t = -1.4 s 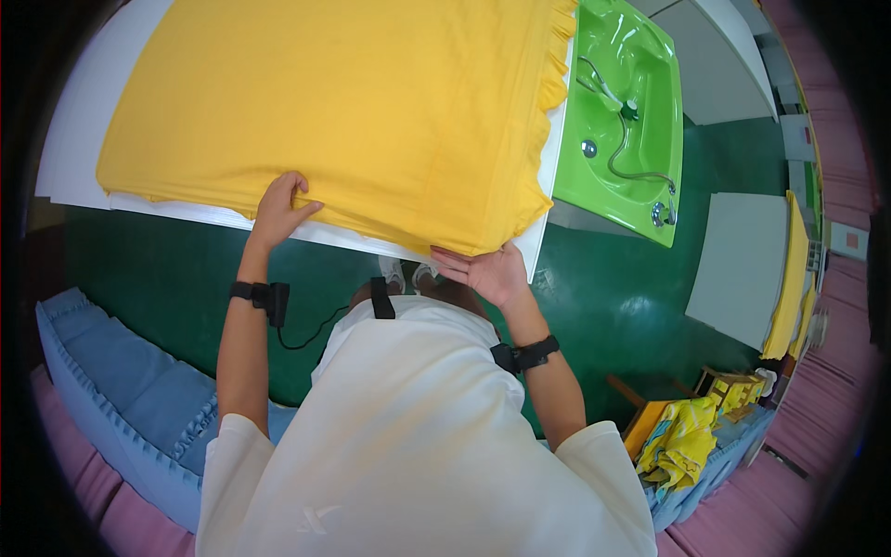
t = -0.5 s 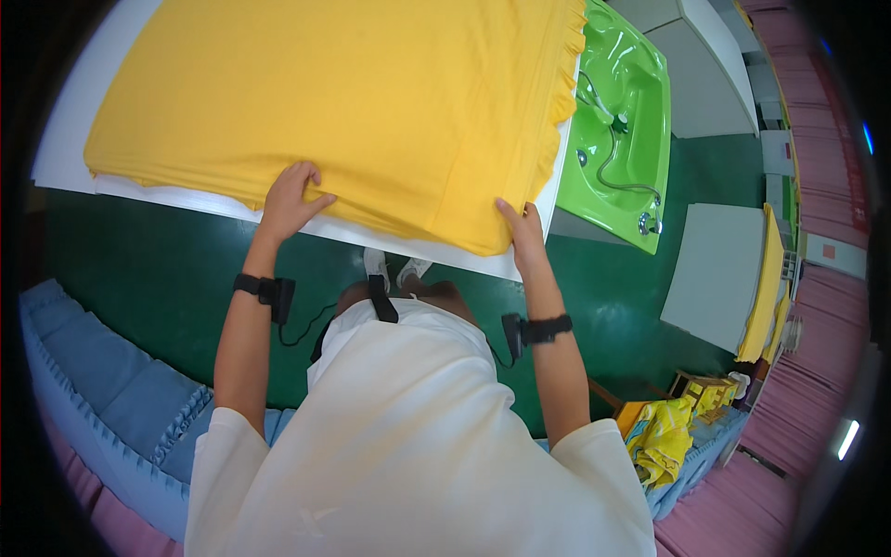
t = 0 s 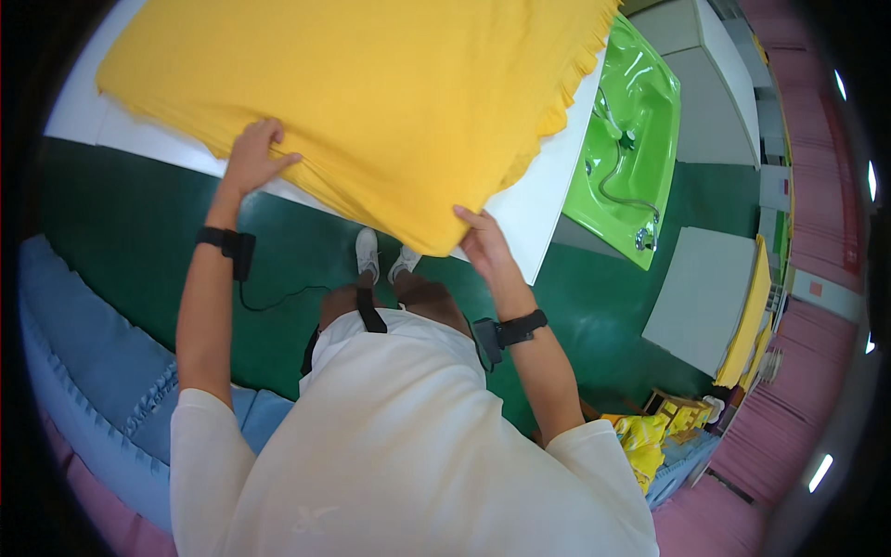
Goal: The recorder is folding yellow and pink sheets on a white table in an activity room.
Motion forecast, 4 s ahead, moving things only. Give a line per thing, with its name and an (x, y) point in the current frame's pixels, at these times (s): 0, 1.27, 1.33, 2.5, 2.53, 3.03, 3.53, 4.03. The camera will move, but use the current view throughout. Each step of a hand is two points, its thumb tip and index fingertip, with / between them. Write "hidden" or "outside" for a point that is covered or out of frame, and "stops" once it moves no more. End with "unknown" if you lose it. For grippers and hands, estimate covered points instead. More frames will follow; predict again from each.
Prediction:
mat with yellow fitted sheet: (383, 56) (295, 17) (285, 22) (293, 21) (302, 18) (272, 0) outside outside
left hand: (294, 154)/(277, 137) (272, 192)/(288, 192) (259, 187)/(273, 186) (119, 146)/(121, 152) (121, 145)/(121, 150) (136, 138)/(148, 138) (121, 119)/(140, 124) (130, 110)/(145, 128)
right hand: (458, 205)/(453, 192) (392, 81)/(394, 82) (381, 83)/(382, 81) (345, 104)/(331, 119) (362, 97)/(348, 111) (398, 70)/(387, 91) (388, 64)/(393, 61) (376, 143)/(381, 135)

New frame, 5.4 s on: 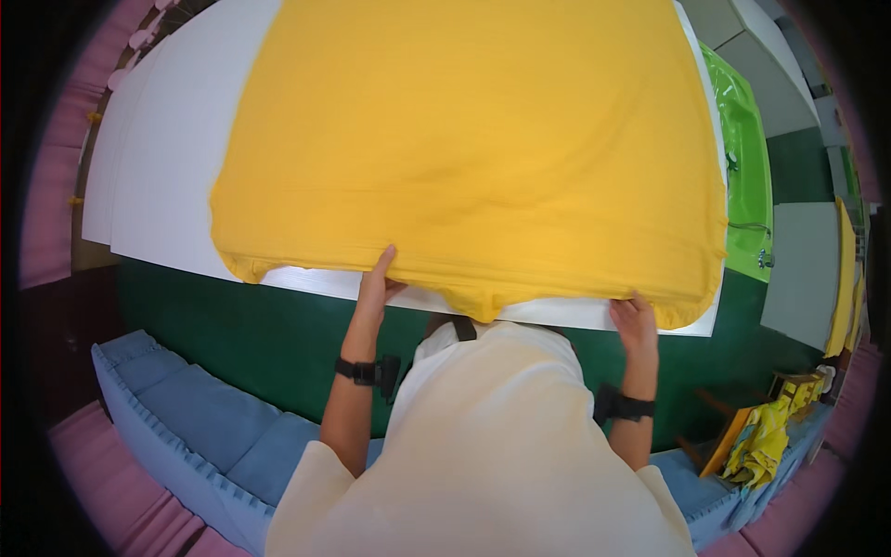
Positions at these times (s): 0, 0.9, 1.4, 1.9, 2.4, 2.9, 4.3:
mat with yellow fitted sheet: (480, 104) (514, 114) (514, 116) (500, 125) (468, 118) (452, 117) (409, 118)
left hand: (388, 249)/(397, 252) (429, 267)/(438, 267) (424, 257)/(431, 248) (333, 270)/(336, 271) (337, 230)/(343, 227) (305, 258)/(315, 269) (241, 232)/(242, 241)
right hand: (641, 289)/(633, 286) (689, 284)/(685, 274) (683, 285)/(678, 277) (639, 295)/(620, 316) (609, 268)/(593, 260) (605, 292)/(599, 286) (589, 260)/(590, 257)

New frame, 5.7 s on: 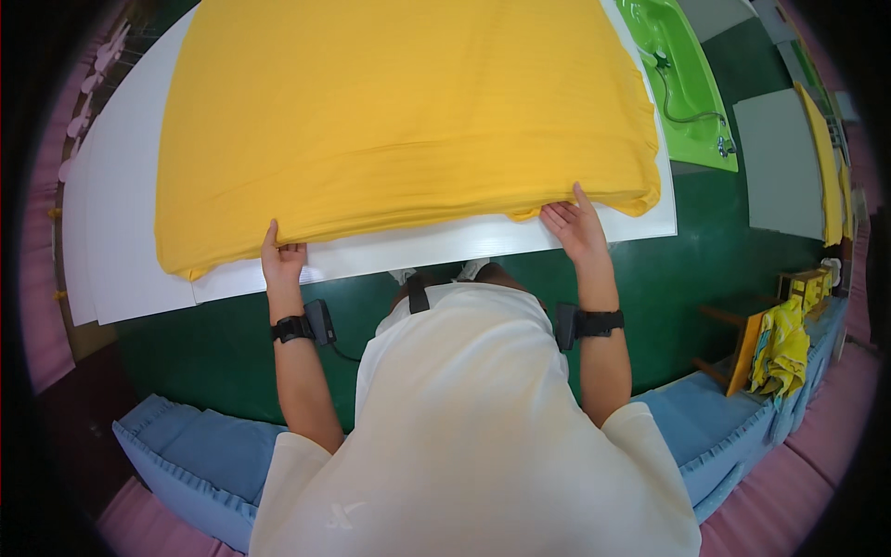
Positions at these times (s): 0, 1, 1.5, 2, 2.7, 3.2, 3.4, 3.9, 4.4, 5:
mat with yellow fitted sheet: (390, 70) (400, 79) (375, 59) (381, 55) (384, 51) (393, 53) (410, 58) (433, 72) (518, 88) (538, 74)
left hand: (272, 217)/(279, 216) (238, 279)/(243, 274) (215, 282)/(216, 280) (206, 271)/(207, 281) (190, 277)/(197, 268) (212, 278)/(208, 290) (231, 269)/(236, 271) (242, 261)/(248, 276) (546, 226)/(559, 187) (556, 236)/(576, 205)
right hand: (581, 181)/(557, 193) (569, 205)/(568, 202) (598, 228)/(594, 230) (638, 190)/(667, 206) (664, 202)/(671, 217) (662, 216)/(671, 225) (639, 223)/(639, 230) (640, 214)/(639, 224) (597, 209)/(568, 207) (601, 231)/(584, 227)

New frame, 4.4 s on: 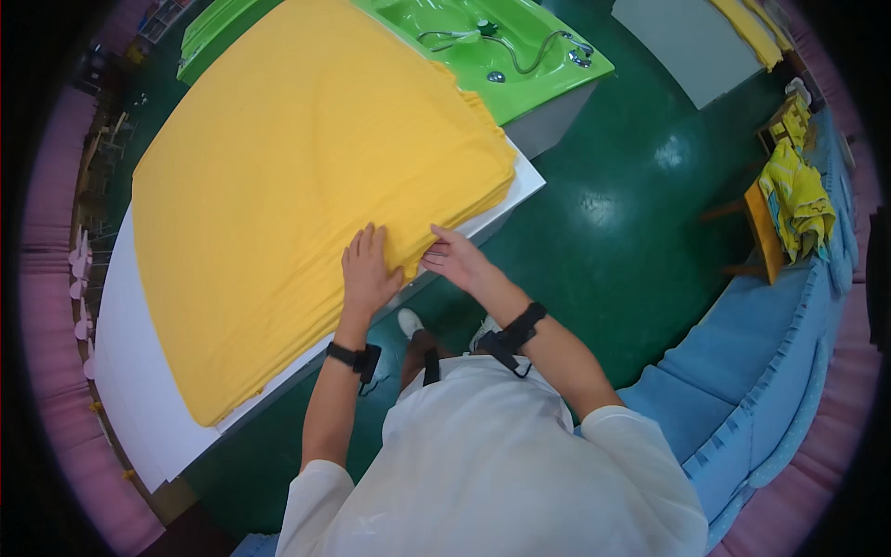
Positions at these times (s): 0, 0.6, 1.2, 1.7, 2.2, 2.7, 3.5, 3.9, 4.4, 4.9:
mat with yellow fitted sheet: (299, 181) (319, 153) (226, 122) stops
left hand: (395, 265)/(379, 228) (421, 264)/(416, 229) (553, 197)/(547, 179) (606, 122)/(595, 113) (649, 56)/(643, 56) (612, 18)/(610, 21) outside outside outside outside
right hand: (435, 219)/(422, 232) (456, 234)/(449, 238) (669, 226)/(666, 230) (719, 207)/(716, 211) (730, 148)/(728, 156) (705, 53)/(705, 57) outside outside outside outside

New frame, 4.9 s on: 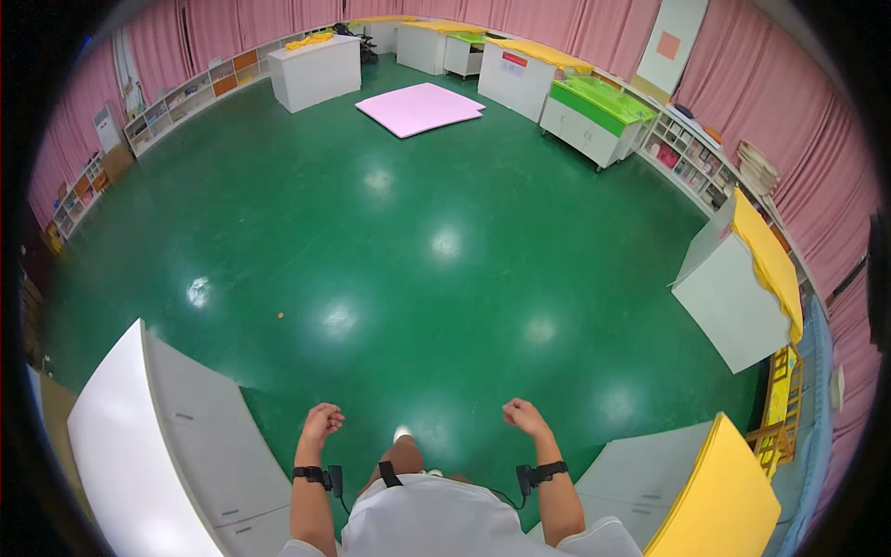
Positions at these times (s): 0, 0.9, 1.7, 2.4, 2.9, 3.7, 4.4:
left hand: (333, 403)/(336, 406) (436, 191)/(437, 194) (441, 122)/(440, 124) (440, 98)/(440, 100) (420, 85)/(421, 88) (402, 87)/(404, 89) (402, 116)/(403, 118)
right hand: (505, 404)/(505, 409) (562, 243)/(556, 248) (524, 151)/(525, 153) (509, 108)/(510, 110) (478, 90)/(477, 96) (445, 87)/(447, 91) (431, 112)/(433, 116)

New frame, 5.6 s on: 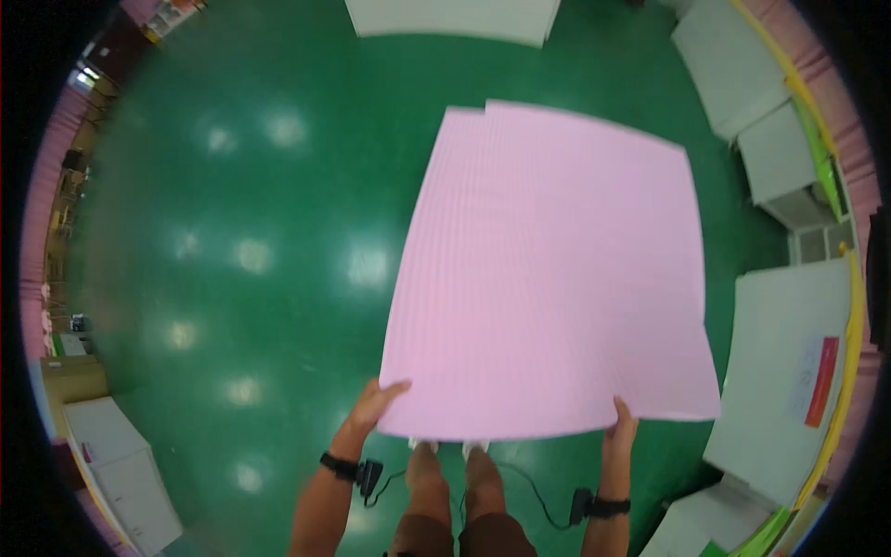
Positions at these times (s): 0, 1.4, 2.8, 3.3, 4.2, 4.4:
pink foam mat: (543, 278) (266, 124) (127, 115) (107, 134) (80, 165) (77, 173)
left hand: (407, 381)/(410, 379) (69, 305)/(79, 299) (53, 211)/(56, 211) (56, 217)/(59, 223) (45, 221)/(48, 223) (46, 226)/(48, 227)
right hand: (617, 397)/(624, 389) (139, 55)/(160, 40) (95, 83)/(101, 78) (79, 114)/(82, 114) (60, 145)/(62, 144) (57, 155)/(58, 155)

